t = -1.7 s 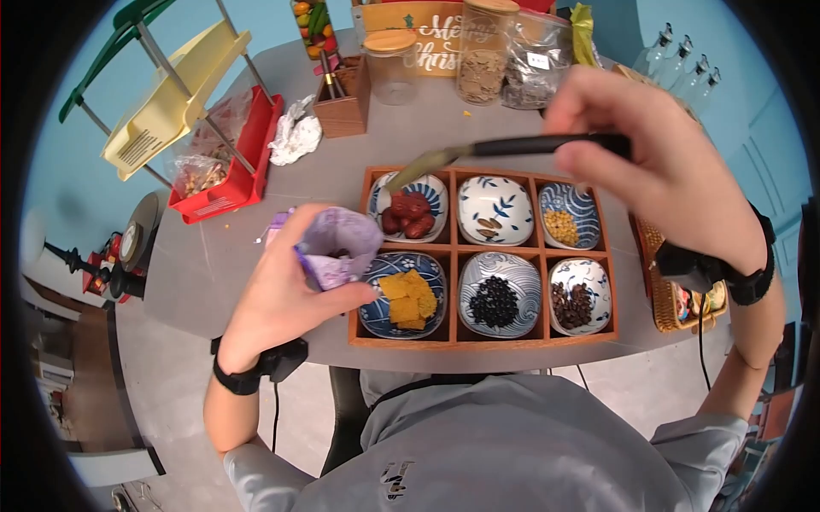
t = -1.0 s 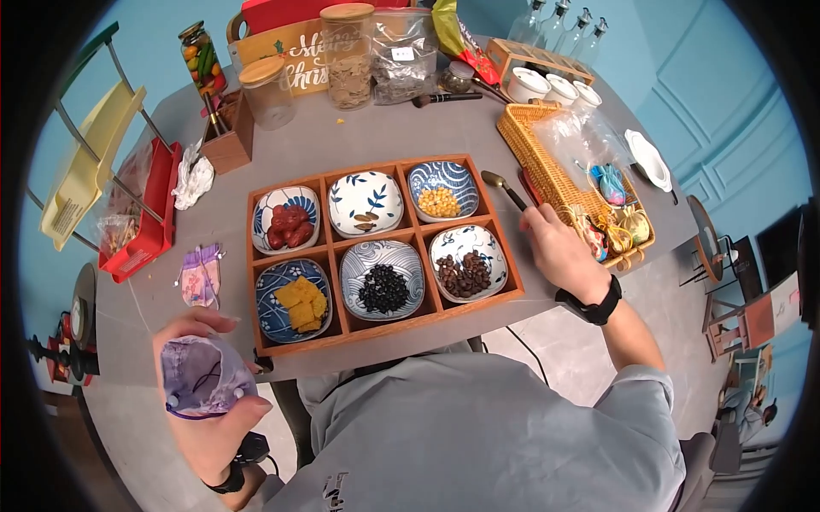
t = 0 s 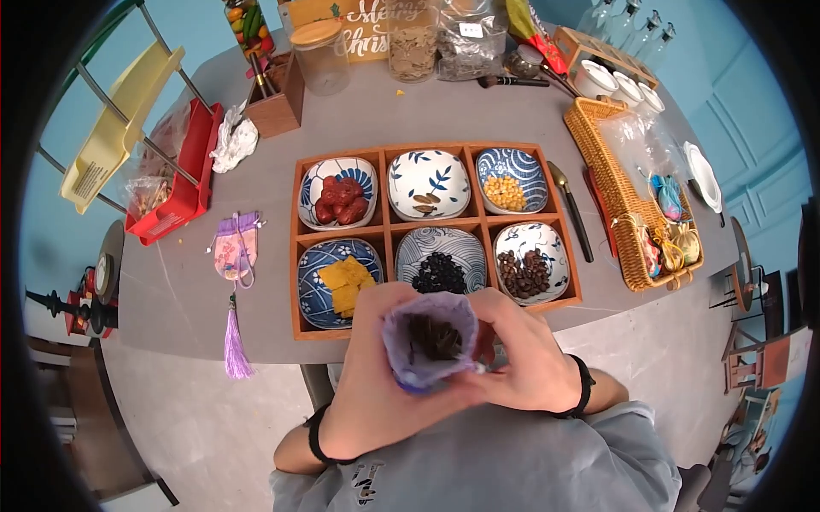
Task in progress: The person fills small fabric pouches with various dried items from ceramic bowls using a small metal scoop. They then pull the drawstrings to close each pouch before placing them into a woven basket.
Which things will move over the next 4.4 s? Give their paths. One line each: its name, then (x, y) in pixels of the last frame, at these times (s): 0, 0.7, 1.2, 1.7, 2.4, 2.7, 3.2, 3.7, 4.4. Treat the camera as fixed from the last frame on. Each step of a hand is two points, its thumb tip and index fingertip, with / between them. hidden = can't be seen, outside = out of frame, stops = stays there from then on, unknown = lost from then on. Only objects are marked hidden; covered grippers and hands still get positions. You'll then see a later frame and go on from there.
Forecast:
lavender drawstring pouch: (432, 339) (456, 378) (448, 376) (429, 363) (422, 380) (406, 375) (404, 379) (407, 359) (489, 364)
left hand: (478, 392)/(422, 297) (428, 376)/(422, 355) (398, 398)/(386, 357) (347, 372)/(343, 356) (350, 396)/(360, 388) (249, 363)/(306, 406) (265, 333)/(297, 392) (426, 424)/(409, 397) (446, 417)/(433, 388)
right hand: (450, 377)/(450, 304) (477, 376)/(474, 349) (486, 372)/(482, 341) (510, 358)/(511, 338) (497, 366)/(499, 351) (492, 371)/(504, 363) (497, 375)/(513, 367) (426, 452)/(460, 438) (504, 392)/(494, 356)

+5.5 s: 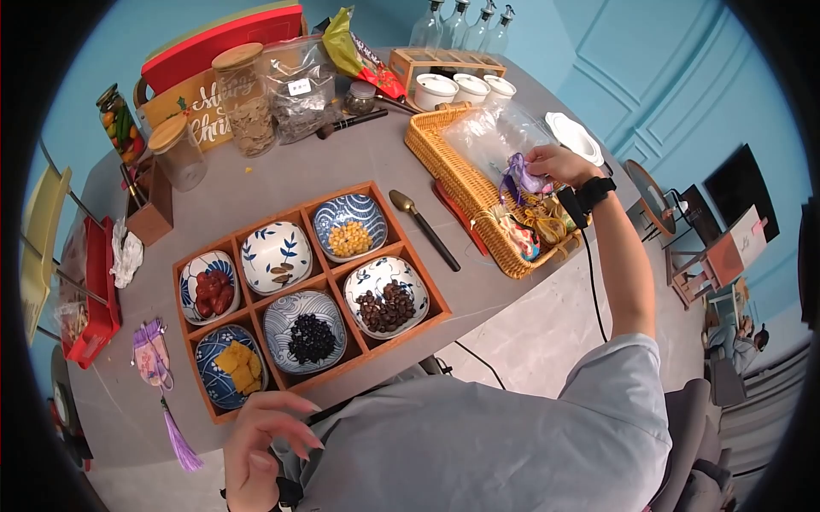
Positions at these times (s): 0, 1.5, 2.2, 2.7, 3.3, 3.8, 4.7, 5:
metal scoop with black handle: (427, 229) (427, 229) (427, 229) (427, 229) (427, 229) (427, 229) (313, 174) (241, 239)
lavender drawstring pouch: (523, 179) (497, 184) stops
pink and purple drawstring pouch: (151, 355) (152, 352) (140, 367) (235, 443) (241, 455) (118, 455) (154, 337) (159, 339)
left hand: (253, 456)/(297, 427) (148, 348)/(134, 321) (137, 375)/(124, 364) (227, 488)/(213, 474) (305, 510)/(182, 399) (159, 479)/(92, 403) (180, 359)/(146, 314) (184, 360)/(150, 314)
right hand: (527, 169)/(523, 168) (538, 142)/(552, 150) (440, 185)/(450, 178) (261, 433)/(244, 433) (281, 458)/(251, 450) (373, 201)/(374, 190) (336, 185)/(337, 167) (261, 238)/(264, 220)

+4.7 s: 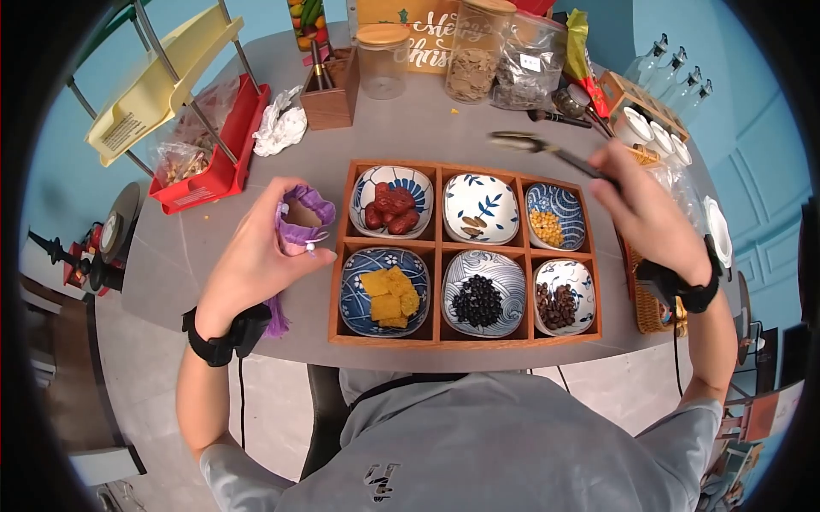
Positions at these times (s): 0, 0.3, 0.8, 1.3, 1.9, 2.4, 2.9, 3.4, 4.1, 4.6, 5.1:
metal scoop with black handle: (570, 159) (463, 175) (440, 201) (431, 203) (395, 182) (408, 126) (440, 170) (443, 188) (405, 173) (444, 107) (619, 215)
pink and purple drawstring pouch: (304, 221) (309, 226) (311, 226) (314, 225) (314, 226) (304, 223) (295, 228) (306, 230) (319, 219) (279, 216) (219, 264)
left hand: (325, 258)/(308, 194) (329, 261)/(313, 196) (330, 261)/(313, 198) (332, 262)/(316, 200) (336, 264)/(318, 196) (334, 261)/(320, 198) (325, 266)/(313, 208) (330, 265)/(316, 205) (318, 248)/(324, 191) (304, 250)/(294, 193) (250, 277)/(229, 230)
right hand: (595, 183)/(598, 167) (496, 187)/(506, 172) (466, 208)/(478, 195) (455, 204)/(457, 204) (426, 178)/(429, 175) (439, 119)/(437, 109) (467, 163)/(453, 151) (464, 182)/(463, 181) (434, 164)/(438, 170) (491, 107)/(495, 109) (630, 241)/(625, 230)

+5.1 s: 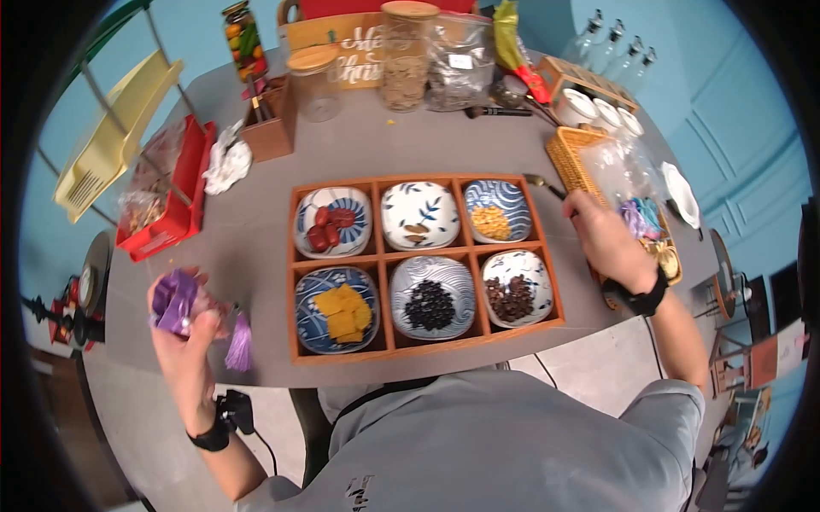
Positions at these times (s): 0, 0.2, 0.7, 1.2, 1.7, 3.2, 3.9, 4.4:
metal scoop with black handle: (564, 197) (558, 215) (554, 229) stops
pink and purple drawstring pouch: (183, 305) (186, 314) (230, 373) (437, 370) (452, 379) (447, 383) (437, 380) (422, 408)
left hand: (210, 313)/(189, 271) (210, 318)/(181, 276) (289, 396)/(211, 315) (482, 425)/(436, 328) (442, 402)/(432, 352) (421, 405)/(409, 358) (355, 382)/(350, 374) (260, 412)/(305, 434)
right hand: (580, 220)/(573, 210) (574, 245)/(567, 233) (581, 244)/(591, 221) (447, 386)/(444, 327) (447, 413)/(433, 346) (474, 382)/(463, 361) (507, 385)/(516, 367) (520, 392)/(543, 367)

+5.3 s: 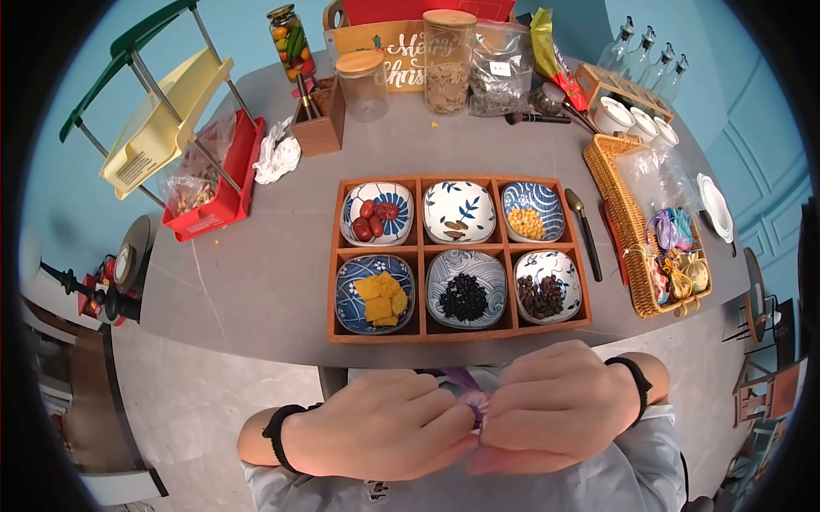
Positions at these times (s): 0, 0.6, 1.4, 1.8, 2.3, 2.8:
pink and purple drawstring pouch: (475, 408) (475, 380) (718, 119) (667, 181) (640, 217) (638, 215)
left hand: (452, 439)/(457, 425) (451, 397)/(437, 393) (338, 349)/(330, 318) (343, 347)/(335, 320) (353, 356)/(348, 322) unknown
right hand: (466, 461)/(494, 432) (466, 423)/(446, 355) (724, 111)/(705, 98) (669, 175)/(657, 164) (632, 217)/(630, 213) (635, 238)/(627, 222)

